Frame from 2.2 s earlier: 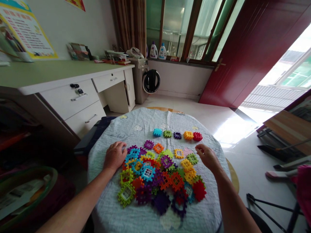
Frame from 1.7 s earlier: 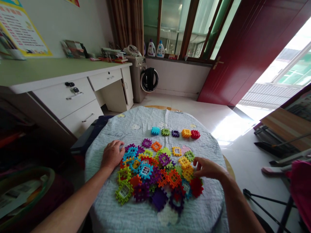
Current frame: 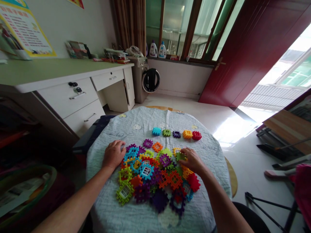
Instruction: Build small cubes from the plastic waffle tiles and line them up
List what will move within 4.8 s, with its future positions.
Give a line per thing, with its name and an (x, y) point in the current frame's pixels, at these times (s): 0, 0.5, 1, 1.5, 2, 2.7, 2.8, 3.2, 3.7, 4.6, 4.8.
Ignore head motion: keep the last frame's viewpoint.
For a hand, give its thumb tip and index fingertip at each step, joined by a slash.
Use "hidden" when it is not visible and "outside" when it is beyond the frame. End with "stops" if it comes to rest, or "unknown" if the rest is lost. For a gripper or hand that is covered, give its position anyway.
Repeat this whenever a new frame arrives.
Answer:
green waffle tile: (181, 157) (179, 161) (186, 155) (190, 158) (190, 159) (191, 158) (191, 158) (191, 154) (168, 131) stops
right hand: (181, 161)/(180, 155) (178, 167)/(177, 159) (185, 160)/(181, 151) (196, 163)/(185, 155) (196, 164)/(184, 156) (198, 165)/(185, 149) (198, 164)/(185, 152) (193, 160)/(188, 151) (169, 136)/(167, 128) (167, 137)/(166, 130) (167, 137)/(167, 126)

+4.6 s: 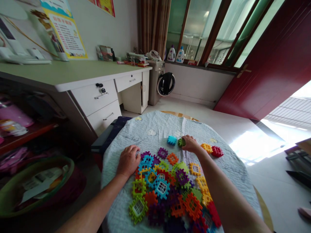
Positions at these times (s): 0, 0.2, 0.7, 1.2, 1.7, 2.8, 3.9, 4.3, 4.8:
yellow waffle tile: (201, 182) (201, 182) (201, 182) (201, 182) (201, 172) (194, 168) (205, 147) stops
yellow waffle frame tile: (195, 169) (195, 169) (195, 169) (195, 169) (195, 169) (194, 170) (205, 149) stops
right hand: (183, 148)/(181, 140) (183, 148)/(183, 135) (204, 174)/(199, 166) (200, 179)/(200, 172) (204, 181)/(200, 167) (196, 175)/(191, 163) (208, 152)/(204, 143) (206, 154)/(202, 140) (206, 153)/(201, 145)

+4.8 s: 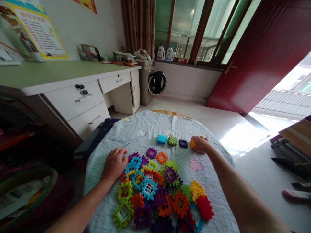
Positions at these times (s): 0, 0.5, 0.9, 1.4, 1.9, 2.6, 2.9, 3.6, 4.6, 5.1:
purple waffle window tile: (171, 175) (171, 175) (171, 175) (171, 175) (171, 175) (171, 175) (171, 175) (181, 171) (183, 168) (171, 169)
left hand: (126, 156)/(127, 153) (126, 156)/(127, 153) (126, 156)/(127, 153) (126, 156)/(127, 153) (126, 156)/(127, 153) (124, 156)/(127, 153) (124, 156)/(127, 153) (125, 156)/(127, 153) (126, 154)/(128, 150) (155, 167)/(159, 159)
right hand: (196, 149)/(191, 141) (196, 149)/(192, 143) (195, 150)/(191, 143) (195, 150)/(190, 142) (211, 146)/(212, 135) (193, 181)/(188, 173) (182, 180)/(180, 173) (181, 167)/(179, 164) (184, 173)/(182, 162) (186, 166)/(185, 159)

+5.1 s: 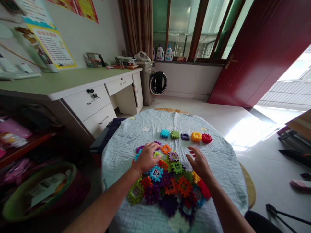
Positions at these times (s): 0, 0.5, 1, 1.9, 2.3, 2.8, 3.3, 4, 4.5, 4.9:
purple waffle window tile: (173, 157) (175, 157) (157, 142) (155, 136) (155, 133) stops
purple waffle tile: (157, 144) (157, 144) (157, 144) (155, 138) (155, 134) (155, 134) (155, 134) (155, 134) (154, 134) hidden
left hand: (160, 155)/(162, 149) (176, 164)/(173, 157) (154, 147)/(160, 140) (152, 141)/(156, 137) (153, 138)/(156, 133) (152, 137)/(156, 133) (153, 138)/(156, 132) (153, 138)/(156, 133) (150, 139)/(154, 131) (136, 150)/(140, 148)
right hand: (187, 154)/(186, 149) (190, 154)/(188, 151) (192, 155)/(190, 152) (192, 155)/(190, 152) (193, 154)/(191, 152) (194, 154)/(191, 152) (194, 155)/(191, 152) (194, 155)/(191, 152) (193, 155)/(192, 153) (191, 157)/(189, 155)

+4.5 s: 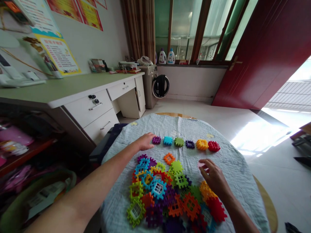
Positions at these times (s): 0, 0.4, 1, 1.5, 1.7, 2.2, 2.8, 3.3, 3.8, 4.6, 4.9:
purple waffle tile: (142, 159) (142, 159) (144, 158) (144, 157) (143, 152) (146, 158) (140, 156) stops
purple waffle tile: (152, 162) (152, 162) (152, 162) (152, 162) (152, 162) (152, 162) (157, 160) (160, 160) (161, 160) (163, 156) (147, 140)
left hand: (153, 147)/(157, 138) (137, 160)/(142, 157) (140, 159)/(142, 157) (142, 158)/(143, 157) (142, 149)/(144, 148) (151, 158)/(151, 156) (156, 157)/(159, 155) (156, 165)/(160, 155) (158, 166)/(164, 158) (164, 165)/(167, 153) (150, 146)/(150, 136)

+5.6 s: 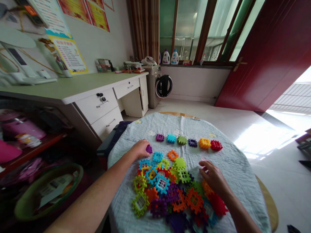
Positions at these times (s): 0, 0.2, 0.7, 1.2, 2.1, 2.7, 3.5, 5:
purple waffle tile: (149, 149) (149, 149) (157, 137) (162, 135) stops
left hand: (148, 156)/(150, 148) (149, 155)/(150, 148) (155, 144)/(157, 137) (160, 141)/(162, 135) (160, 142)/(163, 136) (155, 140)/(155, 132) (155, 145)/(159, 144) (141, 153)/(143, 147)
right hand: (201, 169)/(198, 166) (200, 169)/(198, 166) (200, 169)/(198, 167) (201, 170)/(198, 168) (202, 170)/(199, 168) (202, 170)/(199, 168) (200, 173)/(198, 172) (168, 159)/(164, 156)

